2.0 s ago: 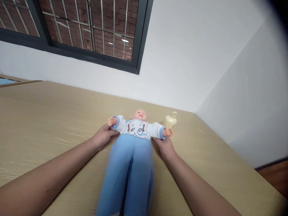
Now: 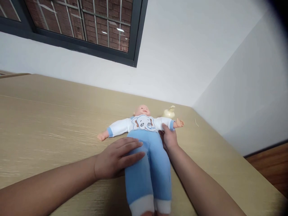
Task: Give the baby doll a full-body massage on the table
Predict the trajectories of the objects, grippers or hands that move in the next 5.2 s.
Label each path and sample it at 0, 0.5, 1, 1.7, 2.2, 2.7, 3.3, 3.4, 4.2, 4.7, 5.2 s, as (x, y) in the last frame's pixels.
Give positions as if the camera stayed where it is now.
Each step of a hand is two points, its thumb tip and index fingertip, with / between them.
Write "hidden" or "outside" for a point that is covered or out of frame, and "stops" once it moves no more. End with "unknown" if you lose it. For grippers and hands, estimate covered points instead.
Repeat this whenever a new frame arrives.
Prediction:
left hand: (134, 164)/(144, 156) (138, 174)/(146, 171) (134, 162)/(142, 158) (134, 144)/(141, 140) (133, 161)/(141, 142) (134, 174)/(142, 167) (133, 165)/(141, 154) (133, 163)/(141, 151) (133, 169)/(143, 151) (132, 164)/(146, 161) (132, 169)/(142, 153)

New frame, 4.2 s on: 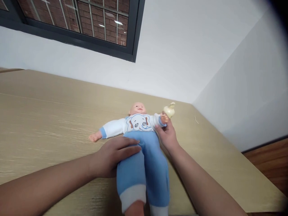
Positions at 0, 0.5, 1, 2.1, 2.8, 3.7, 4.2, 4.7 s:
left hand: (131, 168)/(141, 150) (130, 163)/(144, 159) (130, 168)/(141, 151) (134, 168)/(145, 165) (132, 164)/(143, 156) (133, 170)/(144, 159) (132, 171)/(144, 168) (134, 160)/(143, 152)
right hand: (155, 126)/(162, 113) (164, 120)/(161, 119) (160, 123)/(162, 119) (160, 123)/(165, 116) (158, 124)/(161, 120) (154, 127)/(157, 119) (162, 122)/(161, 121) (155, 127)/(159, 118)

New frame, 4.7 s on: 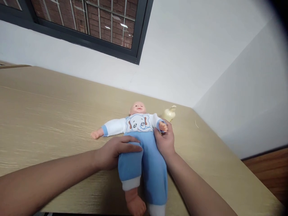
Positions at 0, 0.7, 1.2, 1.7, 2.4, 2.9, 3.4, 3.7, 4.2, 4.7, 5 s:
left hand: (134, 159)/(143, 151) (135, 161)/(144, 153) (131, 165)/(144, 160) (132, 162)/(144, 150) (134, 159)/(144, 152) (129, 167)/(145, 157) (129, 159)/(142, 147) (133, 148)/(140, 142) (132, 149)/(140, 143) (130, 162)/(143, 151) (127, 169)/(144, 155)
right hand: (156, 128)/(160, 120) (151, 132)/(154, 121) (165, 123)/(165, 120) unknown

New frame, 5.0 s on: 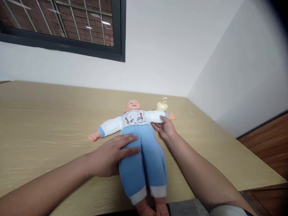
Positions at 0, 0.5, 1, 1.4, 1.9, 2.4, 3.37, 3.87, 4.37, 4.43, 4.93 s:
baby doll in blue and white outfit: (137, 132) (136, 131) (131, 137) (130, 139) (129, 134) (128, 129) (125, 129) (123, 135) stops
left hand: (125, 167)/(140, 151) (123, 130)/(118, 140) (124, 133)/(130, 131) (122, 135)/(130, 130) (123, 131)/(124, 134) (122, 128)/(115, 135) (112, 123)/(114, 128) (112, 128)/(110, 123) (110, 122)/(111, 116) (109, 120)/(110, 116) (115, 127)/(114, 124)
right hand: (159, 116)/(158, 115) (147, 121)/(143, 120) (137, 133)/(144, 121) (136, 137)/(144, 122) (138, 130)/(141, 119) (141, 125)/(140, 120) (131, 161)/(118, 152) (132, 172)/(126, 156) (131, 171)/(124, 154) (132, 173)/(126, 153) (132, 145)/(130, 138)

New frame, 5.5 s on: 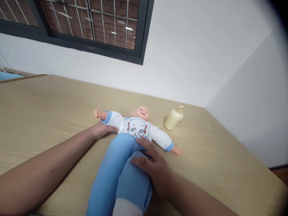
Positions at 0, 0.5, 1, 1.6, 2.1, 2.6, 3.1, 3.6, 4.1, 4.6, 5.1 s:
left hand: (120, 130)/(124, 120) (118, 126)/(120, 118) (127, 130)/(128, 126) (123, 123)/(123, 119) (120, 116)/(122, 117) (128, 128)/(128, 118) (126, 125)/(125, 119) unknown
right hand: (136, 180)/(131, 162) (129, 203)/(124, 184) (139, 158)/(137, 145) (140, 164)/(138, 148) (131, 192)/(118, 192) (142, 151)/(138, 144) (139, 168)/(131, 157) (134, 194)/(115, 191) (141, 169)/(133, 158) (141, 151)/(139, 141) (140, 174)/(131, 160)

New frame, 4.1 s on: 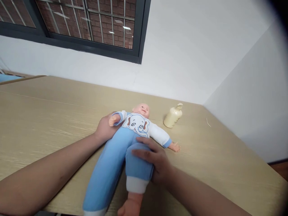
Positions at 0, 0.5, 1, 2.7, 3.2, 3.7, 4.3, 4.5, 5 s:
left hand: (125, 123)/(123, 119) (128, 128)/(129, 118) (122, 119)/(118, 114) (127, 126)/(128, 119) unknown
right hand: (141, 165)/(133, 154) (141, 148)/(139, 138) (140, 170)/(131, 156) (139, 153)/(138, 139) (133, 188)/(118, 175) (132, 182)/(120, 174) (139, 152)/(138, 140) (138, 152)/(138, 139) (129, 203)/(120, 191)

